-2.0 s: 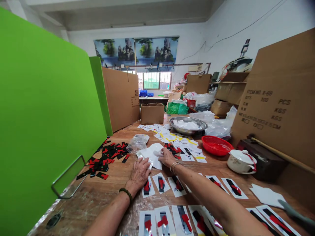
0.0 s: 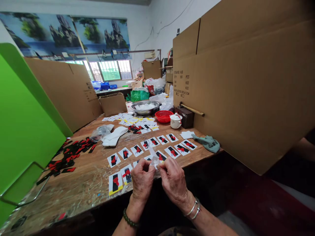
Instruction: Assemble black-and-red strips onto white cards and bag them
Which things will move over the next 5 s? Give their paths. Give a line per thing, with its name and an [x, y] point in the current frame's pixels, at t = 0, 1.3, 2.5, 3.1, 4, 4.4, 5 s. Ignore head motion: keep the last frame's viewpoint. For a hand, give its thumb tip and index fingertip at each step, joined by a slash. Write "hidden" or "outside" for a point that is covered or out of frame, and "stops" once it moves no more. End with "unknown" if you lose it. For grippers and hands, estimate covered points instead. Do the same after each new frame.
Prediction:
clear plastic bag with white backing: [156, 163] [162, 161] [153, 162] [147, 158] [150, 162] stops
white card with black-and-red strip: [190, 145] [190, 145] [188, 142] [164, 168] [161, 167] [162, 166] [162, 163]
left hand: [155, 166]/[154, 169] [163, 151]/[164, 149] [154, 153]/[155, 151] [147, 148]/[148, 148] [153, 151]/[154, 151] [155, 152]/[155, 151] [157, 154]/[157, 153]
right hand: [161, 166]/[160, 172] [175, 160]/[174, 155] [186, 142]/[188, 140] [160, 168]/[165, 165] [158, 170]/[164, 160] [159, 168]/[165, 159] [161, 165]/[167, 158]

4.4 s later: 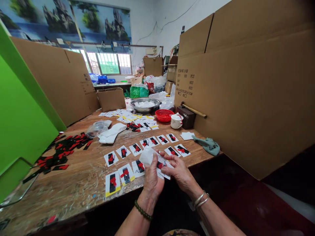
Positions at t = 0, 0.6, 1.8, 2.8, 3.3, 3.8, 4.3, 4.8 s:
clear plastic bag with white backing: [153, 161] [153, 162] [155, 163] [174, 176] [173, 177] [147, 179] [72, 174] [76, 176]
white card with black-and-red strip: [163, 167] [163, 164] [162, 164] [173, 178] [174, 180] [147, 181] [71, 177] [76, 178]
left hand: [157, 152]/[156, 151] [158, 155]/[159, 153] [165, 155]/[167, 152] [171, 166]/[172, 167] [173, 165]/[172, 167] [147, 161]/[147, 169] [67, 163]/[69, 167] [71, 167]/[73, 168]
right hand: [161, 169]/[166, 159] [163, 166]/[168, 159] [165, 164]/[171, 154] [176, 168]/[180, 168] [172, 162]/[178, 165] [150, 162]/[155, 167] [118, 143]/[116, 144] [110, 139]/[110, 141]

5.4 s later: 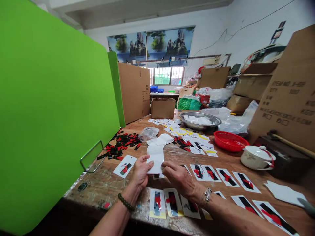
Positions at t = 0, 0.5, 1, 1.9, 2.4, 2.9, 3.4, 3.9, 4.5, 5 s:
clear plastic bag with white backing: [156, 161] [166, 155] [175, 144] [190, 175] [178, 191] [185, 185] [169, 206] [141, 187] [147, 176] [148, 176]
left hand: [156, 161]/[149, 157] [162, 151]/[156, 148] [164, 143]/[161, 137] [196, 185]/[187, 178] [180, 198]/[180, 202] [191, 207]/[190, 212] [169, 198]/[172, 190] [146, 179]/[148, 178] [151, 168]/[152, 170] [152, 168]/[152, 169]
right hand: [165, 173]/[163, 177] [166, 151]/[168, 148] [180, 140]/[181, 141] [195, 183]/[198, 188] [185, 197]/[185, 205] [199, 190]/[192, 183] [173, 208]/[176, 199] [165, 175]/[161, 168] [161, 167]/[159, 166] [159, 166]/[158, 165]

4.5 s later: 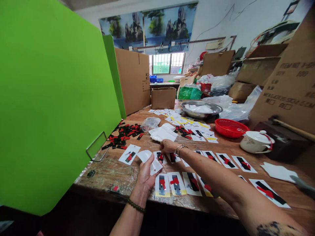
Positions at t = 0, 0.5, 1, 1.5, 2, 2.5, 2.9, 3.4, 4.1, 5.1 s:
clear plastic bag with white backing: [150, 162] [151, 162] [146, 161] [152, 164] [157, 163] [159, 165] [162, 166] [177, 169] [194, 184] [188, 182]
white card with black-and-red strip: [160, 157] [160, 156] [161, 150] [174, 174] [177, 171] [174, 170] [169, 168] [180, 170] [193, 183] [187, 187]
left hand: [154, 154]/[155, 156] [155, 154]/[155, 156] [150, 154]/[152, 155] [155, 155]/[158, 155] [164, 156]/[164, 153] [163, 158]/[165, 154] [168, 161]/[170, 154] [170, 160]/[175, 156] [189, 179]/[184, 178] [186, 176]/[183, 175]
right hand: [163, 154]/[161, 153] [161, 152]/[159, 152] [158, 153]/[160, 150] [173, 170]/[174, 169] [174, 168]/[174, 167] [173, 169]/[179, 172] [172, 169]/[181, 173] [182, 171]/[184, 169] [190, 179]/[193, 172] [188, 174]/[189, 172]

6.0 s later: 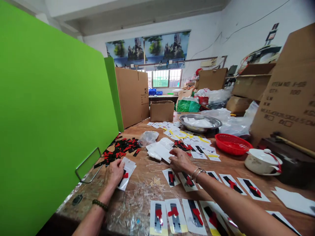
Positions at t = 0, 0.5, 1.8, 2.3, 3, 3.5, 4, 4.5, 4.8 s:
clear plastic bag with white backing: [141, 191] [126, 176] stops
white card with black-and-red strip: [141, 195] [125, 178] stops
clear plastic bag with white backing: [164, 151] [165, 146] [138, 191] [150, 193] [157, 210] [157, 209] [156, 224] outside outside
right hand: [170, 160]/[169, 157] [173, 150]/[171, 153] [150, 169]/[149, 165] [160, 198]/[165, 204] [158, 221]/[161, 229] [164, 223]/[161, 232] [167, 222]/[163, 228] outside/[159, 234] outside/[162, 234]

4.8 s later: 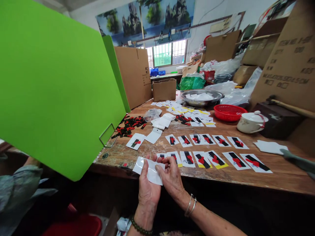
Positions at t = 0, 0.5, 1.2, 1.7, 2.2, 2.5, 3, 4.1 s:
clear plastic bag with white backing: [149, 170] [149, 176] [154, 178] [155, 178] [154, 178] [149, 172] [153, 161] [160, 156]
yellow-edged white card with black-and-red strip: [162, 161] [162, 161] [162, 161] [162, 161] [162, 160] [161, 148] [174, 172] [184, 165]
left hand: [147, 160]/[149, 157] [147, 162]/[151, 163] [151, 164]/[155, 164] [152, 165]/[155, 164] [153, 164]/[155, 164] [146, 159]/[150, 159] [147, 149]/[153, 150] [157, 145]/[162, 143]
right hand: [158, 167]/[162, 164] [166, 154]/[163, 153] [164, 155]/[163, 155] [164, 152]/[164, 154] [162, 160]/[161, 157] [162, 150]/[164, 148] [176, 168]/[174, 166] [184, 161]/[186, 160]

